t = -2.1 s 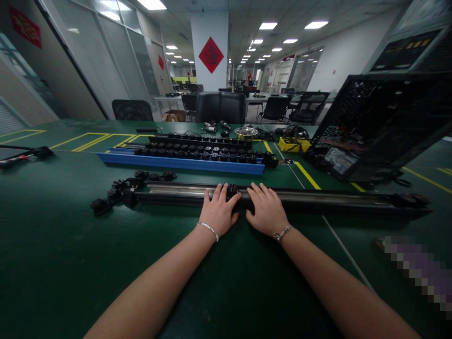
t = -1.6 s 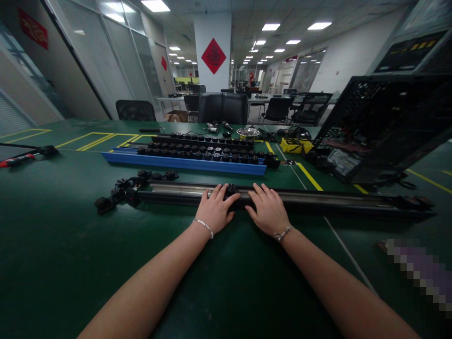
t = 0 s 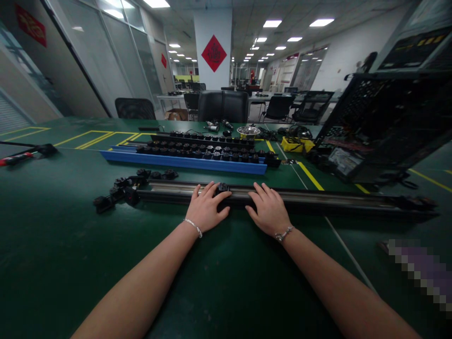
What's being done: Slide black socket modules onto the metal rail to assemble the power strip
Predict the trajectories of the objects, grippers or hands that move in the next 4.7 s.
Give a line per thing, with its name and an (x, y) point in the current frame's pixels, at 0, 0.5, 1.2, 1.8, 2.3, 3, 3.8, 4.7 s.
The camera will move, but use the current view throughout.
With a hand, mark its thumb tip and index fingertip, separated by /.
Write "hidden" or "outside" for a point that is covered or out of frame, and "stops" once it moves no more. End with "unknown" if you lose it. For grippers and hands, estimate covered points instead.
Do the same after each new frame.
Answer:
black socket module: (223, 188) (221, 189) (215, 189) (210, 189) (204, 188) (197, 188) (187, 187) (178, 186)
left hand: (228, 208)/(230, 194) (224, 191)/(219, 183) (215, 190)/(214, 183) (209, 190)/(207, 182) (204, 190)/(202, 181) (196, 189)/(194, 181) (186, 189)/(185, 180) (177, 188)/(177, 180)

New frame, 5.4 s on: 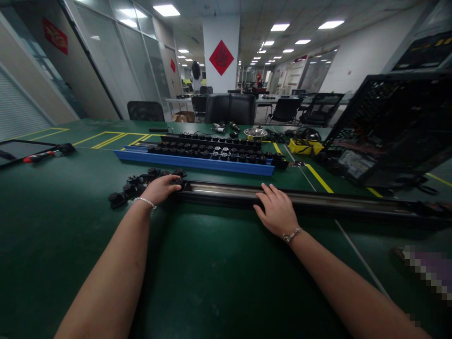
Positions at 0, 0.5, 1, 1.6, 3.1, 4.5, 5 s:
black socket module: (180, 186) (174, 183) (169, 182) (162, 181) (136, 182) hidden hidden
left hand: (179, 187)/(179, 178) (173, 186)/(173, 179) (168, 185)/(168, 179) (164, 183)/(164, 176) (139, 184)/(138, 177) (199, 190)/(201, 182) (200, 189)/(201, 182)

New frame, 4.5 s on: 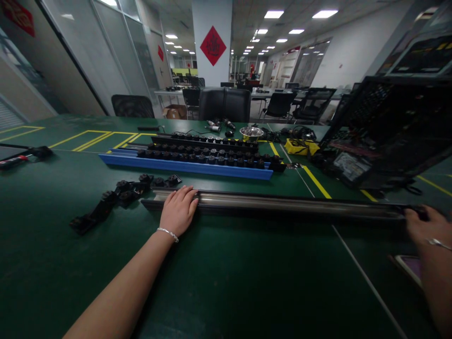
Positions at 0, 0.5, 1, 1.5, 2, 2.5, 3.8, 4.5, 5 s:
black socket module: hidden hidden hidden (391, 211) (375, 209) (366, 207) (340, 204) (315, 201) (304, 201)

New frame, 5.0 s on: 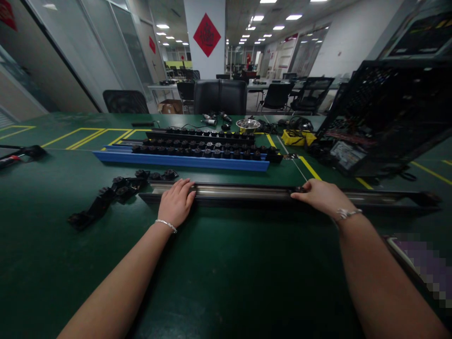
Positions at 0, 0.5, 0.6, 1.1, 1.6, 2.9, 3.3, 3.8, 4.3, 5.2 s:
black socket module: (299, 190) (294, 191) (293, 191) (287, 191) (280, 191) (261, 191) (255, 191) (252, 192) (246, 190) (240, 190)
right hand: (293, 194)/(304, 193) (289, 196)/(296, 192) (288, 195)/(294, 193) (284, 195)/(289, 194) (278, 194)/(282, 193) (265, 194)/(262, 187) (261, 195)/(261, 195) (258, 198)/(256, 200) (252, 203)/(249, 198) (251, 205)/(243, 197)

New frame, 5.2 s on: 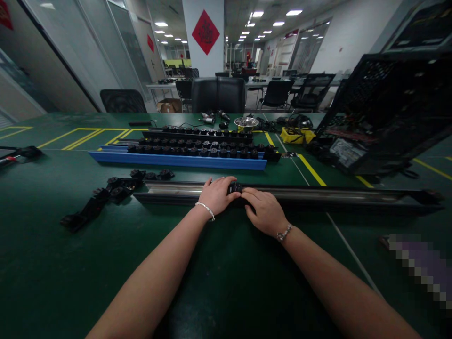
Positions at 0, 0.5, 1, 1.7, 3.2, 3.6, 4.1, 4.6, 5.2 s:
black socket module: (236, 189) (232, 190) (225, 189) (213, 189) (195, 188) (188, 188) (180, 187) (172, 187) (165, 186)
left hand: (239, 193)/(237, 181) (234, 192)/(235, 184) (226, 192)/(228, 183) (211, 192)/(215, 182) (192, 191)/(195, 181) (186, 191)/(189, 181) (179, 190)/(183, 180) (173, 190)/(177, 180) (166, 189)/(169, 179)
right hand: (248, 205)/(239, 196) (244, 204)/(242, 186) unknown

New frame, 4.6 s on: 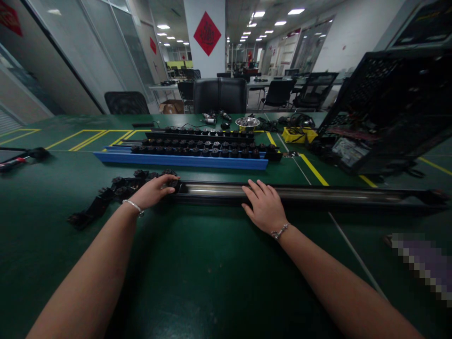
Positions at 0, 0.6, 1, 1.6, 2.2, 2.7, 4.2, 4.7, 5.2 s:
black socket module: (174, 186) (167, 185) (160, 185) (152, 185) (141, 185) (107, 190) hidden hidden hidden
black socket module: (436, 198) (436, 198) (436, 198) (436, 198) (436, 198) (436, 198) (417, 193) (408, 191) (398, 192)
left hand: (175, 189)/(179, 180) (169, 188)/(171, 179) (159, 188)/(164, 179) (152, 187)/(155, 178) (137, 188)/(144, 179) (110, 187)/(106, 183) (190, 196)/(192, 182) unknown
right hand: (244, 203)/(243, 188) (244, 203)/(243, 188) (244, 203)/(243, 188) (244, 203)/(243, 188) (244, 204)/(243, 188) (244, 203)/(243, 188) (393, 178)/(404, 192) (391, 189)/(397, 194) (384, 193)/(393, 192)

